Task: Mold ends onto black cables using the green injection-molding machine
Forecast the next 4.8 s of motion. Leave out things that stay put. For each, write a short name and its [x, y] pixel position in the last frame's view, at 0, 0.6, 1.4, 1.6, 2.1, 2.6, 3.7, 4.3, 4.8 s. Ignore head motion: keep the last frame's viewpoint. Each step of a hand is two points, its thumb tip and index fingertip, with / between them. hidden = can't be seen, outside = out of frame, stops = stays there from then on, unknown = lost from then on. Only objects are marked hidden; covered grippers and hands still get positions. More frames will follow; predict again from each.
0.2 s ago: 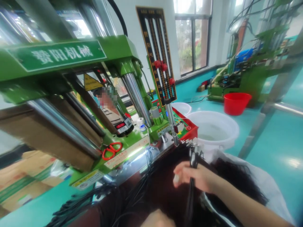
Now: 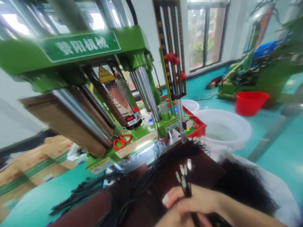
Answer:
bunch of black cables with bare metal plugs: [187, 188] [192, 186] [177, 179] [173, 181] [177, 181] [185, 182] [183, 185] [170, 189] [180, 188]
metal plug-holder bar: hidden hidden hidden hidden [176, 152] [180, 156] [179, 159] [179, 159] [179, 161]
right hand: [179, 203]/[170, 200] [184, 167]/[173, 166] [170, 155]/[163, 155] [174, 145]/[171, 148] [189, 157]/[187, 158] [190, 162]/[184, 162] [187, 165]/[183, 163] [187, 164]/[184, 162] [188, 167]/[184, 164]

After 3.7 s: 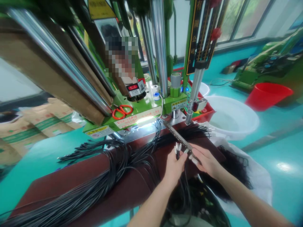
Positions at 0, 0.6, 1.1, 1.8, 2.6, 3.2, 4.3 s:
bunch of black cables with bare metal plugs: [181, 164] [169, 165] [179, 167] [177, 169] [175, 171] [176, 173] [178, 176]
metal plug-holder bar: [182, 140] [182, 140] [181, 142] [180, 146] [177, 147] [180, 150] [178, 154]
left hand: [188, 151]/[182, 156] [171, 146]/[172, 155] [181, 148]/[178, 155] [174, 148]/[173, 155] [174, 148]/[172, 157] [172, 152]/[172, 166] [169, 157]/[171, 169]
right hand: [191, 148]/[185, 144] [191, 147]/[186, 144] [191, 150]/[185, 145] [189, 152]/[183, 148] [188, 155]/[181, 149] [192, 156]/[185, 152] [193, 159]/[184, 154]

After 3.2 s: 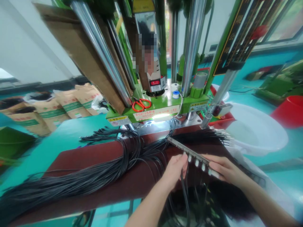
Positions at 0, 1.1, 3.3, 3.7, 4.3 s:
bunch of black cables with bare metal plugs: [187, 175] [189, 181] [184, 181] [190, 179] [184, 161]
metal plug-holder bar: [192, 153] [190, 157] [190, 156] [194, 155] [185, 152]
left hand: [186, 154]/[185, 168] [183, 158]/[183, 170] [178, 158]/[177, 165] [176, 160]/[176, 165] [167, 134]/[163, 130]
right hand: [208, 162]/[198, 156] [208, 166]/[197, 158] [208, 168]/[197, 158] [209, 157]/[206, 157] [204, 138]/[201, 139]

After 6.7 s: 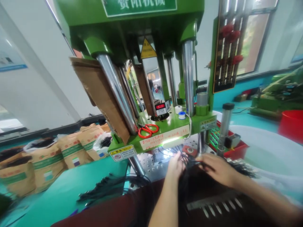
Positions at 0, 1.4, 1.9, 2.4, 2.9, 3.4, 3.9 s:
bunch of black cables with molded ends: [186, 164] [183, 159] [190, 169] outside [99, 191] [115, 190] [115, 190]
metal plug-holder bar: [213, 200] [213, 200] [213, 200] [213, 200] [213, 200] [213, 200] [216, 195]
metal plug-holder bar: hidden hidden [173, 151] [170, 158] [183, 165] [180, 166] [180, 166]
left hand: [181, 151]/[182, 152] [175, 145]/[177, 143] [188, 157]/[190, 159] [172, 222]/outside [110, 173]/[113, 180] [146, 204]/[147, 212] outside

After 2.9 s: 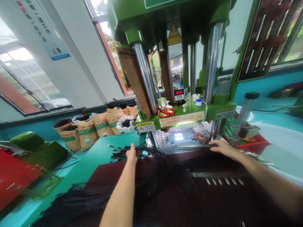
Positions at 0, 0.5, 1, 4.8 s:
bunch of black cables with bare metal plugs: [223, 189] [223, 189] [223, 189] [191, 149]
bunch of black cables with molded ends: [127, 152] [140, 151] [140, 151] hidden
left hand: [134, 142]/[136, 147] [162, 163]/[161, 169] outside [182, 130]/[182, 132]
right hand: [211, 148]/[209, 146] [235, 167]/[225, 168] [246, 169]/[237, 171] [189, 131]/[185, 132]

